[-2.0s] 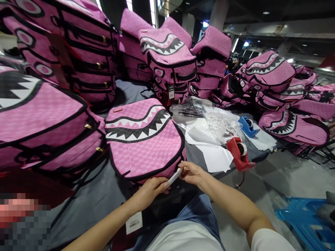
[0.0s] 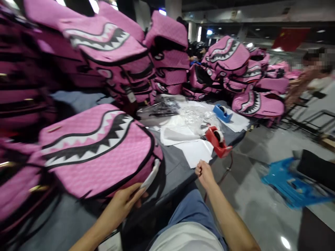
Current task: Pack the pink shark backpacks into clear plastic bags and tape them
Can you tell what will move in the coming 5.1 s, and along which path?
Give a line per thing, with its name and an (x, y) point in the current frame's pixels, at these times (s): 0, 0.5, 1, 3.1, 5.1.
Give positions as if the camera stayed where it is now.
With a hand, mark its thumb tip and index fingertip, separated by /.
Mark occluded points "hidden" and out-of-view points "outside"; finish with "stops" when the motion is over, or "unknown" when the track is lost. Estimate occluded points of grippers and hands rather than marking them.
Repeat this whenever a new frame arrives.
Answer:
pink shark backpack: (99, 152) (100, 153) (102, 154) (99, 178) (82, 181)
left hand: (145, 188)/(145, 194) (146, 189)/(145, 196) (146, 191)/(153, 188) (103, 239)/(114, 228) unknown
right hand: (199, 157)/(200, 165) (143, 192)/(148, 195) (139, 191)/(145, 185) (82, 207)/(75, 202) (192, 148)/(194, 151)

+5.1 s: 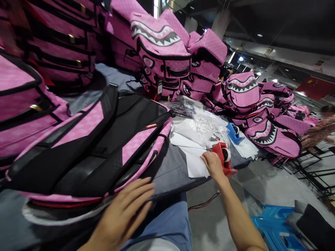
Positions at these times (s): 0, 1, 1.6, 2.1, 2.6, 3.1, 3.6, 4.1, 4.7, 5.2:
small translucent plastic wrap: (191, 142) hidden (145, 197) (128, 200) (126, 210) (126, 201) (112, 213) (111, 213) (117, 204) (114, 209)

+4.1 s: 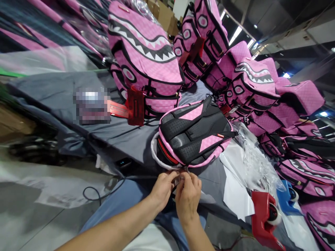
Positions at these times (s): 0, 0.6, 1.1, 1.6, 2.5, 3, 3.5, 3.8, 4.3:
pink shark backpack: (195, 135) (195, 135) (195, 135) (195, 135) (183, 133) (189, 135) (193, 137) stops
small translucent plastic wrap: (177, 181) (180, 178) (179, 180) (177, 185) (190, 190) (190, 191) (190, 192) (190, 190) (185, 189)
left hand: (181, 172)/(181, 175) (180, 172)/(178, 174) (183, 169)/(183, 175) (180, 175)/(181, 173) (188, 177)/(182, 174) unknown
right hand: (184, 180)/(180, 173) (187, 171)/(186, 171) (180, 178)/(180, 171) (187, 170)/(184, 175) (262, 218)/(259, 220) (279, 230)/(274, 240) (262, 230)/(258, 245) (202, 186)/(200, 192) (189, 173)/(191, 176)

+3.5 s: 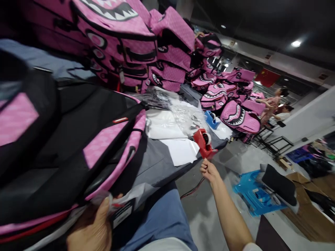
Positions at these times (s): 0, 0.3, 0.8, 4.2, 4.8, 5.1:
pink shark backpack: (65, 150) (56, 152) (58, 153) (102, 149) (106, 157) (117, 161)
small translucent plastic wrap: (131, 199) (119, 205) (118, 207) hidden hidden hidden
left hand: (110, 195)/(108, 196) (112, 194)/(112, 192) (112, 196)/(111, 193) outside outside (88, 101)/(80, 99)
right hand: (202, 155)/(206, 163) (121, 193)/(132, 193) (111, 188)/(116, 188) (20, 128)/(35, 133) (66, 176)/(72, 178) (132, 155)/(133, 154)

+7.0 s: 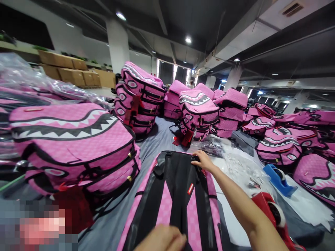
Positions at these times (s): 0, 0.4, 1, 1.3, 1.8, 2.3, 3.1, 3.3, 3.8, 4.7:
pink shark backpack: (175, 202) (177, 195) (173, 231) (172, 228) (176, 218) (173, 209) (169, 197) (167, 198) (169, 198) (169, 209)
left hand: (186, 226)/(178, 241) (177, 159)/(172, 152) (168, 181)/(171, 175) (173, 170)/(171, 170) (176, 172)/(172, 165) (189, 180)/(185, 167) (182, 174)/(181, 163) (183, 176)/(183, 166) (184, 176)/(183, 166) (172, 164)/(178, 160)
right hand: (190, 162)/(191, 156) (191, 165)/(190, 156) (194, 180)/(191, 174) (189, 176)/(187, 171) (186, 172)/(187, 167) (187, 168)/(186, 166) (187, 165)/(187, 157) (189, 164)/(188, 158) (190, 162)/(188, 157) (167, 194)/(164, 189)

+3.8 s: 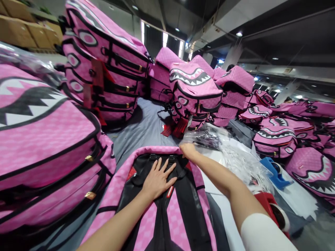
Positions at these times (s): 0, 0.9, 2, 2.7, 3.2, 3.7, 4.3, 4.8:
pink shark backpack: (157, 204) (155, 228) (157, 209) (152, 235) (150, 241) (152, 237) (153, 231) (149, 239)
left hand: (175, 176)/(175, 162) (160, 164)/(168, 157) (157, 223)/(167, 201) outside outside outside outside outside
right hand: (183, 156)/(181, 150) (153, 209)/(149, 201) outside/(152, 250) outside outside outside outside outside

